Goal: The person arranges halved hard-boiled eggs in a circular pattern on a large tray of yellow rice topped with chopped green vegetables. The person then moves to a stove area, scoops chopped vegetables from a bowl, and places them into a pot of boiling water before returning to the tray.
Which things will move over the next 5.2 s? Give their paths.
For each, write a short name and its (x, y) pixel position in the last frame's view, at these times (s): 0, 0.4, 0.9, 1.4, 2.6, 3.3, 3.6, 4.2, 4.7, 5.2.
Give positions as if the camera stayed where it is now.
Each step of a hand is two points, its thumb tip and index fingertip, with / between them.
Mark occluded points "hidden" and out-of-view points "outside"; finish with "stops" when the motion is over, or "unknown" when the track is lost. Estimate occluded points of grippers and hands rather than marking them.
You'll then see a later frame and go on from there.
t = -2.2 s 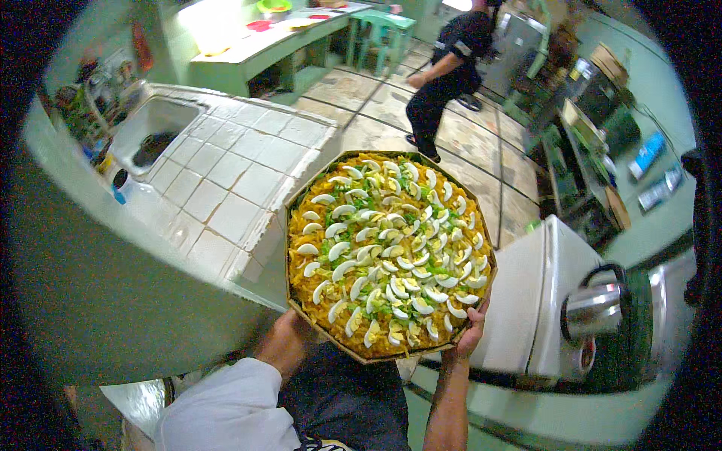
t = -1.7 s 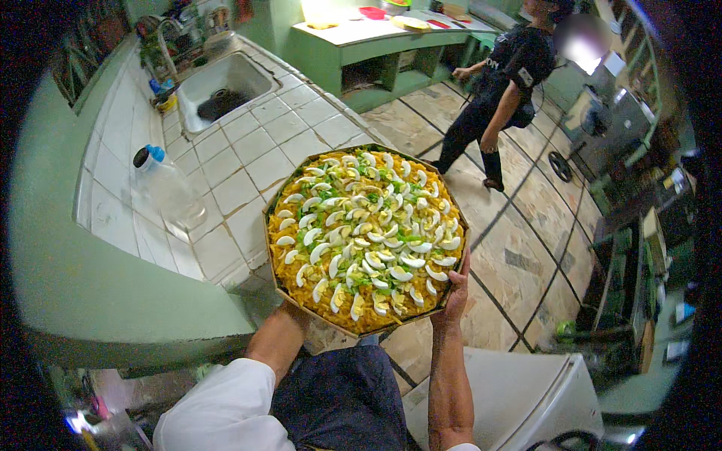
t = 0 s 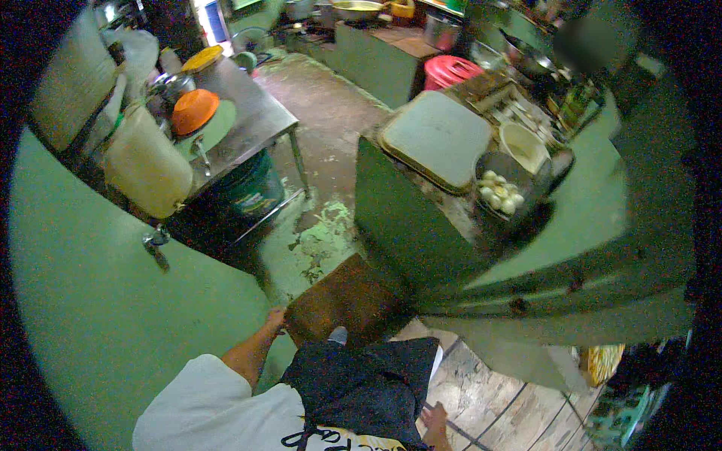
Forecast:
octagonal tray of plain yellow noodles: (202, 60) (202, 60) (202, 60) (202, 60) (202, 60) (202, 60) (202, 60) (202, 60) (242, 91) (251, 68)
left hand: (303, 306)/(298, 308) (339, 299)/(335, 305) (299, 278)/(301, 287) (294, 231)/(295, 239) (334, 161)/(334, 169) (325, 112)/(325, 120) (313, 77)/(316, 82) (271, 83)/(273, 88) (269, 88)/(271, 88) (274, 83)/(269, 87)
right hand: (441, 400)/(434, 405) (482, 331)/(479, 334) (403, 227)/(401, 228) (395, 192)/(393, 196) (407, 127)/(407, 131) (403, 125)/(404, 130) (372, 98)/(372, 102) (278, 75)/(281, 80) (216, 89)/(214, 95) (231, 74)/(234, 84)

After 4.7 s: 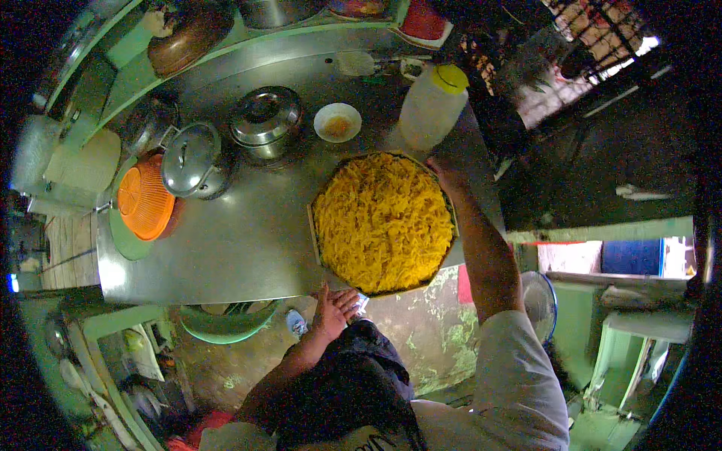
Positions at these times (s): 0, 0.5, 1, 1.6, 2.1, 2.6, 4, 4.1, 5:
octagonal tray of plain yellow noodles: (384, 223) (365, 258) (330, 293) (158, 398) (116, 386) (100, 375) (107, 419) (107, 419) hidden
left hand: (324, 286)/(348, 290) (310, 299)/(326, 285) (295, 317)/(304, 300) (175, 364)/(193, 343) (139, 402)/(141, 382) (115, 392)/(114, 373) outside outside outside
right hand: (435, 162)/(433, 158) (445, 202)/(423, 209) (426, 245)/(415, 237) (242, 282)/(250, 270) (105, 308)/(113, 293) (80, 306)/(82, 297) (118, 426)/(115, 420) (124, 433)/(122, 427) outside

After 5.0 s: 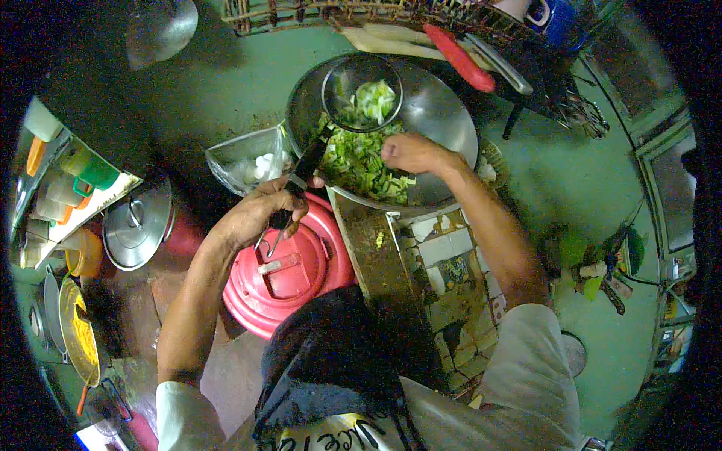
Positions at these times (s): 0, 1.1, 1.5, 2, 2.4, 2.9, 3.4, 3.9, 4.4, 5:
mesh strainer with black handle: (361, 95) (340, 73) (343, 80) (361, 73) (372, 81) (345, 79) (389, 117) (358, 107) (159, 281) (134, 417)
handful of chopped green vegetables: (381, 178) (381, 178) (381, 178) (402, 186) (400, 201) (383, 183) (395, 110) (351, 116) (132, 352) (136, 422)
left hand: (298, 201)/(315, 187) (304, 212)/(307, 202) (310, 197)/(314, 189) (335, 177)/(342, 163) (358, 171)/(365, 162) (328, 166)/(334, 161) (339, 163)/(352, 176) (325, 182)/(341, 197) (213, 396)/(235, 386) (166, 433)/(170, 427)
right hand: (386, 165)/(389, 160) (408, 116)/(412, 107) (384, 168)/(375, 151) (392, 179)/(379, 175) (367, 178)/(373, 171) (364, 174)/(362, 169) (380, 104)/(384, 80) (408, 87)/(412, 85) (293, 219)/(298, 211) (154, 409)/(159, 407)

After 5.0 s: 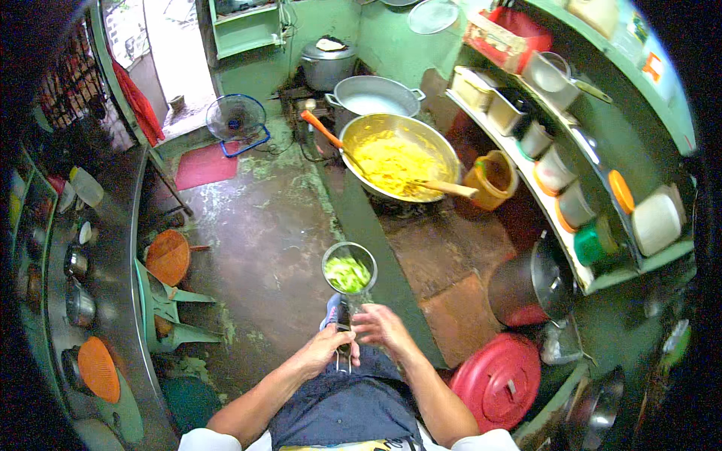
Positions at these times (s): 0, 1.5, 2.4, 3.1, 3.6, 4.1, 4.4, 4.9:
mesh strainer with black handle: (349, 269) (376, 110) (371, 101) (370, 106) (370, 98) (373, 100) (372, 107) (372, 99)
handful of chopped green vegetables: (346, 274) (367, 98) (364, 85) (360, 89) (358, 82) (362, 82) (361, 88) (360, 81)
left hand: (353, 333)/(359, 337) (223, 148)/(225, 152) (257, 107)/(259, 114) (261, 123)/(262, 133) (248, 135)/(248, 145) (255, 128)/(256, 136) (248, 143)/(247, 150) (257, 137)/(258, 145)
right hand: (370, 307)/(363, 306) (372, 126)/(368, 123) (353, 112)/(348, 110) (353, 120)/(349, 119) (352, 114)/(349, 112) (355, 117)/(352, 117) (349, 125)/(348, 126) (358, 116)/(355, 115)

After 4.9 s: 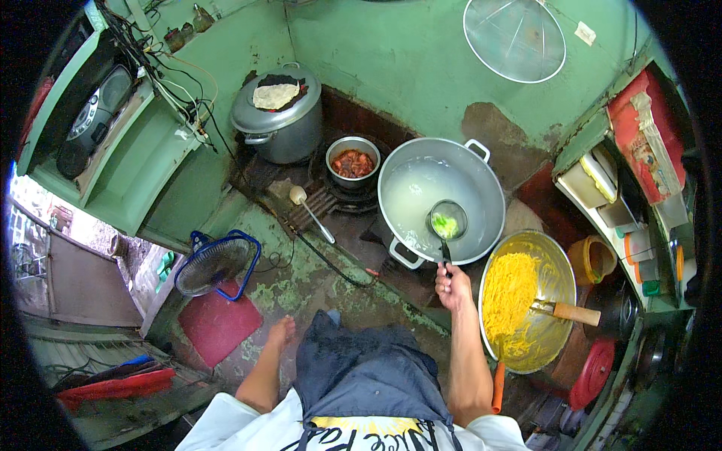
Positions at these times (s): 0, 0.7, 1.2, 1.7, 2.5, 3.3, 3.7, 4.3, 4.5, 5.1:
mesh strainer with black handle: (447, 221) (440, 219) (440, 225) (433, 226) (455, 240) (439, 232) (441, 221) (440, 225) stops
handful of chopped green vegetables: (444, 225) (439, 223) (438, 228) (429, 226) (447, 236) (434, 233) (438, 219) (439, 230) (441, 232) (435, 229)
left hand: (288, 318)/(293, 320) (282, 325)/(288, 329) (283, 325)/(288, 332) (282, 294)/(287, 301) (292, 239)/(287, 243) (281, 300)/(287, 315) (274, 330)/(285, 337) (275, 355)/(284, 360) (268, 339)/(277, 343) (271, 368)/(282, 374)
right hand: (447, 264)/(443, 266) (437, 269)/(434, 270) (434, 268)/(432, 270) (441, 283)/(434, 283) (450, 307)/(440, 309) (445, 291)/(436, 290) (438, 269)/(434, 271) (433, 263)/(429, 267) (428, 258)/(427, 260) (435, 273)/(432, 274)

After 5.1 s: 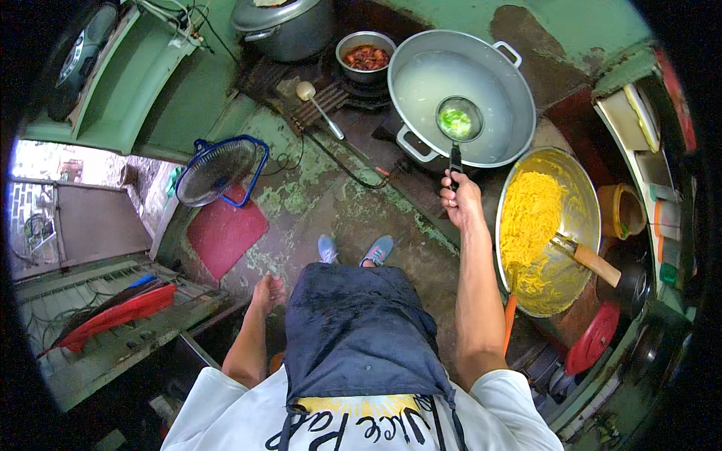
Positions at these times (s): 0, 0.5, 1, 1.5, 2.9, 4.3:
left hand: (268, 272)/(280, 279) (256, 275)/(269, 280) (265, 274)/(276, 283) (267, 153)/(277, 165) (267, 271)/(278, 281) (272, 270)/(286, 274)
right hand: (453, 172)/(449, 173) (448, 171)/(442, 170) (451, 172)/(445, 169) (454, 171)/(447, 170) (448, 163)/(442, 165) (484, 150)/(479, 153)

